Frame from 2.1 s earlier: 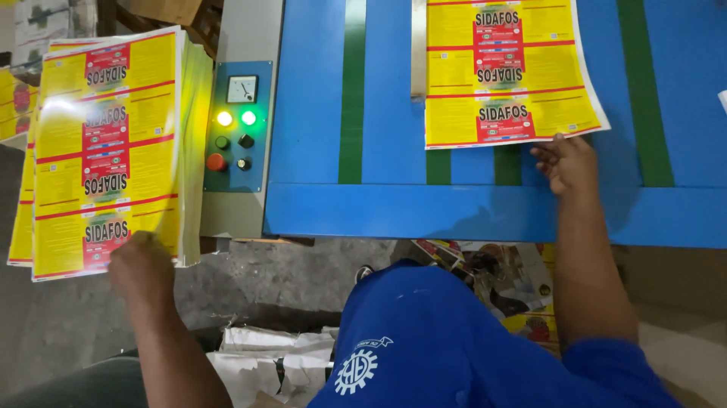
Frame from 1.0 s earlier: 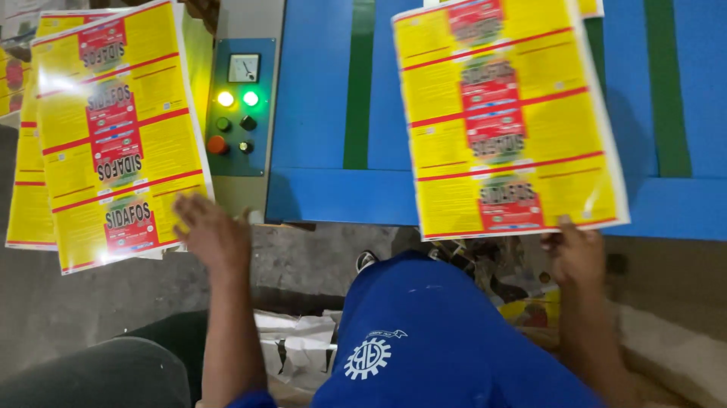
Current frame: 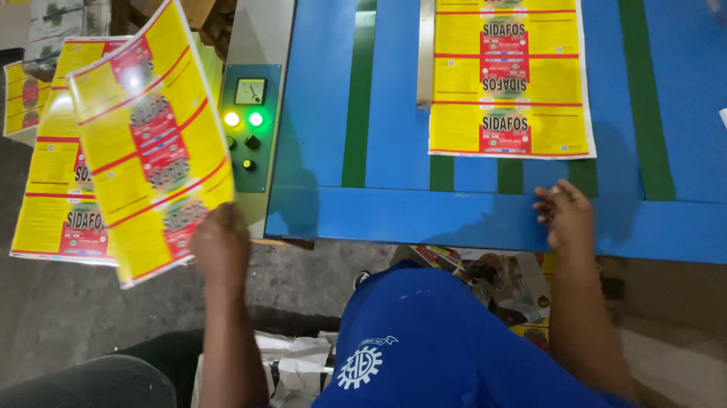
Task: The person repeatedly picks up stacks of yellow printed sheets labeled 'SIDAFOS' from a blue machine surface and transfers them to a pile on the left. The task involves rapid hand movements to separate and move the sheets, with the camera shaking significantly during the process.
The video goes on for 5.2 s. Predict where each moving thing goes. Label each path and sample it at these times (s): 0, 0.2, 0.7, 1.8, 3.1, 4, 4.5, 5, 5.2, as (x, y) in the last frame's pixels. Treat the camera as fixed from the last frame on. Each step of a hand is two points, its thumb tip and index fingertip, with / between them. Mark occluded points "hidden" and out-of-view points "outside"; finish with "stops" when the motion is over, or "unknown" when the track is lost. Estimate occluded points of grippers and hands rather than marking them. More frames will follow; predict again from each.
yellow SIDAFOS printed sheet: (157, 142) (227, 141) (392, 145) (518, 90) (510, 24) hidden hidden hidden hidden
yellow SIDAFOS printed sheet: (62, 164) (62, 164) (62, 164) (122, 139) (504, 135) (514, 82) (509, 40) stops
yellow SIDAFOS printed sheet: hidden hidden hidden hidden (110, 136) (120, 139) (197, 142) (384, 143) (476, 128)
left hand: (234, 208)/(232, 216) (330, 190)/(330, 191) (313, 193)/(310, 177) (150, 236)/(145, 250) (205, 226)/(155, 226) (148, 235)/(140, 247) (293, 198)/(292, 207) (338, 181)/(336, 169) (220, 202)/(191, 193)
right hand: (554, 188)/(558, 180) (455, 206)/(455, 193) (486, 215)/(481, 216) (568, 175)/(567, 168) (560, 238)/(559, 235) (556, 162)/(554, 156) (429, 212)/(425, 200) (472, 212)/(468, 214) (547, 228)/(547, 222)

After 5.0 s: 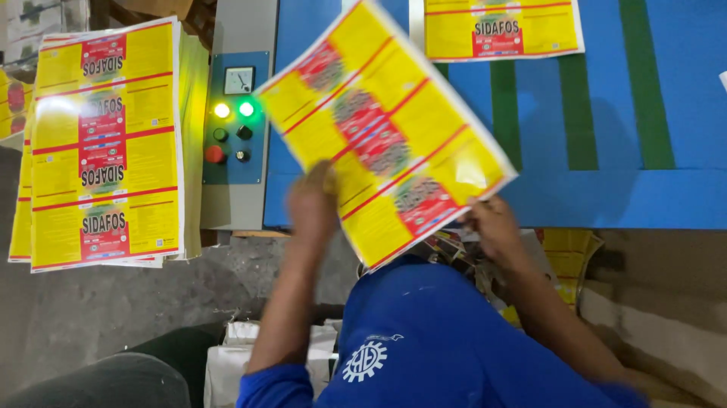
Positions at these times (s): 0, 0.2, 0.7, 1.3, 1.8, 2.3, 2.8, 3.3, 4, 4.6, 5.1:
yellow SIDAFOS printed sheet: (377, 136) (470, 116) (520, 107) (503, 26) (503, 26) (503, 26) hidden hidden hidden hidden hidden
yellow SIDAFOS printed sheet: (104, 143) (104, 143) (126, 122) (120, 141) (300, 151) (479, 137) (513, 130) (508, 56) (495, 18) hidden hidden
yellow SIDAFOS printed sheet: hidden hidden hidden (53, 159) (53, 159) (53, 159) (53, 159) (105, 148) (295, 157) (528, 128) (511, 86)
left hand: (333, 176)/(330, 164) (215, 204)/(185, 197) (171, 239)/(172, 252) (149, 230)/(153, 234) (425, 193)/(414, 187) (182, 229)/(141, 230) (167, 248)/(163, 255) (142, 252)/(143, 263) (420, 190)/(407, 191) (172, 248)/(168, 254) (160, 251)/(160, 260)
right hand: (471, 200)/(466, 202) (547, 212)/(546, 205) (573, 226)/(575, 217) (557, 170)/(563, 160) (407, 217)/(405, 205) (551, 252)/(553, 243) (577, 241)/(581, 239) (569, 142)/(564, 137) (412, 206)/(408, 204) (604, 236)/(602, 238) (570, 179)/(569, 172)

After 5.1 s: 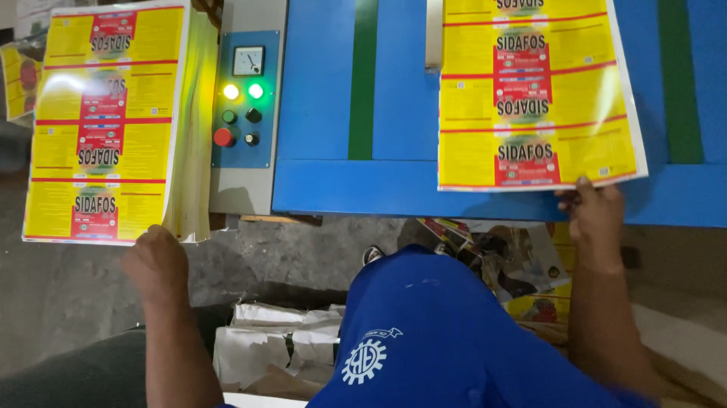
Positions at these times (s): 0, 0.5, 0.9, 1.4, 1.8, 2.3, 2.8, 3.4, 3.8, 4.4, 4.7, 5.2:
yellow SIDAFOS printed sheet: (525, 77) (522, 10) (522, 10) (522, 10) hidden hidden hidden hidden hidden hidden hidden hidden
yellow SIDAFOS printed sheet: (102, 122) (137, 133) (304, 132) (489, 100) (547, 119) (524, 54) (513, 2) (513, 2) (513, 2) hidden hidden hidden
yellow SIDAFOS printed sheet: hidden (52, 145) (52, 145) (52, 145) (109, 109) (109, 124) (198, 148) (441, 107) (541, 129) (527, 62) (518, 16) outside
yellow SIDAFOS printed sheet: hidden hidden hidden hidden hidden hidden (92, 121) (92, 121) (92, 121) (119, 124) (115, 125) (291, 145)
left hand: (162, 238)/(162, 247) (214, 212)/(213, 212) (423, 169)/(415, 168) (200, 207)/(147, 209) (152, 236)/(154, 247) (161, 218)/(158, 231) (354, 168)/(350, 167) (205, 188)/(175, 179) (154, 235)/(155, 238) (182, 207)/(177, 225) (197, 205)/(193, 207) (429, 177)/(419, 177)
right hand: (581, 175)/(580, 168) (538, 173)/(536, 162) (402, 211)/(399, 198) (562, 207)/(562, 200) (604, 238)/(606, 226) (571, 150)/(572, 139) (434, 191)/(430, 178) (534, 198)/(532, 192) (610, 247)/(607, 246) (573, 157)/(572, 150) (583, 129)/(576, 124) (412, 207)/(413, 196)

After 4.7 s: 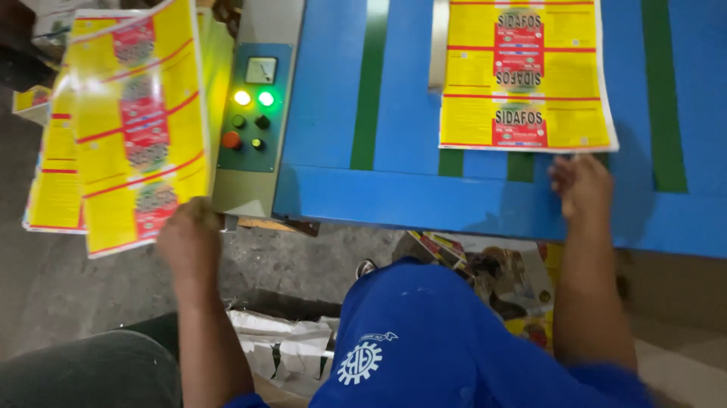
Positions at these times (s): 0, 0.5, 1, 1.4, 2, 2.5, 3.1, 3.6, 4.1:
yellow SIDAFOS printed sheet: (520, 51) (506, 25) (506, 25) hidden hidden hidden hidden hidden hidden
yellow SIDAFOS printed sheet: (142, 125) (307, 153) (486, 123) (537, 136) (530, 65) (555, 19) (555, 19) hidden hidden
yellow SIDAFOS printed sheet: (59, 159) (59, 159) (59, 159) (155, 99) (150, 115) (283, 147) (498, 134) (544, 142) (534, 69)
yellow SIDAFOS printed sheet: hidden hidden hidden hidden hidden (120, 122) (120, 122) (145, 114) (137, 123)
left hand: (211, 205)/(206, 207) (434, 191)/(424, 190) (206, 202)/(152, 202) (174, 224)/(172, 238) (181, 213)/(174, 226) (404, 192)/(398, 189) (212, 209)/(153, 207) (167, 214)/(161, 229) (167, 228)/(161, 235)
right hand: (578, 156)/(572, 152) (415, 221)/(416, 211) (563, 227)/(561, 226) (592, 254)/(590, 246) (580, 153)/(578, 149) (403, 224)/(401, 204) (575, 235)/(574, 231) (589, 257)/(589, 251) (582, 160)/(576, 156)

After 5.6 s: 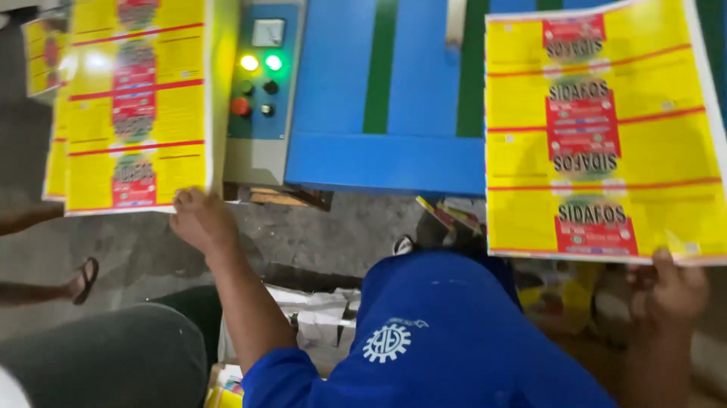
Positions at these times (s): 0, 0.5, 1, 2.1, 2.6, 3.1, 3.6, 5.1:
yellow SIDAFOS printed sheet: (588, 130) (562, 62) outside outside hidden hidden hidden hidden
yellow SIDAFOS printed sheet: (136, 93) (153, 104) (169, 115) (567, 132) (566, 57) outside outside hidden
yellow SIDAFOS printed sheet: hidden hidden (61, 116) (61, 116) (150, 96) (181, 97) (380, 110) (554, 12)
yellow SIDAFOS printed sheet: hidden hidden hidden hidden hidden (132, 125) (132, 125) (208, 132)
left hand: (215, 187)/(196, 190) (206, 187)/(199, 196) (247, 181)/(247, 174) (180, 207)/(162, 201) (160, 183)/(153, 193) (250, 177)/(251, 183) (453, 171)/(439, 147) (323, 186)/(325, 187)
right hand: (659, 251)/(665, 240) (609, 151)/(606, 146) (560, 142)/(557, 133) (628, 251)/(627, 246) (607, 157)/(601, 151) (541, 150)/(539, 139) (469, 190)/(462, 190) (527, 173)/(525, 162)

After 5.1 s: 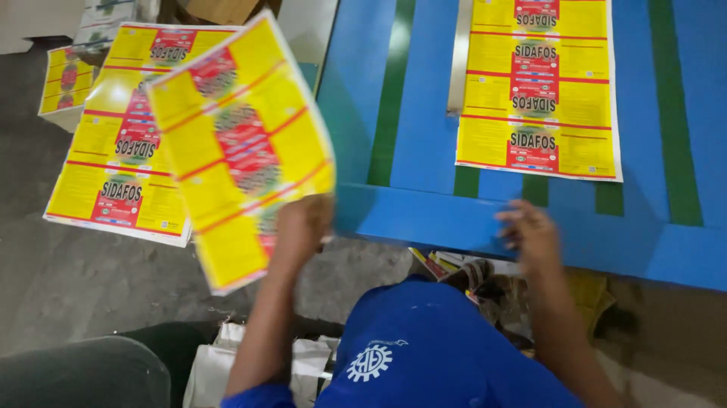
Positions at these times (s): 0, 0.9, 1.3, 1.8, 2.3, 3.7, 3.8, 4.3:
yellow SIDAFOS printed sheet: (244, 150) (539, 156) (546, 153) (546, 89) (558, 61) hidden hidden hidden
yellow SIDAFOS printed sheet: (134, 127) (134, 127) (177, 113) (204, 119) (353, 148) (543, 122) (542, 111) (553, 63)
yellow SIDAFOS printed sheet: hidden hidden hidden (198, 122) (198, 122) (179, 118) (192, 120) (357, 139)
left hand: (326, 210)/(327, 211) (208, 220)/(161, 214) (182, 205)/(179, 219) (252, 189)/(250, 198) (456, 202)/(448, 204) (177, 215)/(177, 224) (197, 206)/(198, 218) (401, 194)/(396, 197)
right hand: (513, 212)/(511, 202) (601, 271)/(602, 266) (593, 262)/(592, 257) (596, 192)/(594, 187) (437, 225)/(436, 215) (596, 215)/(593, 209) (594, 195)/(591, 189) (464, 224)/(462, 209)

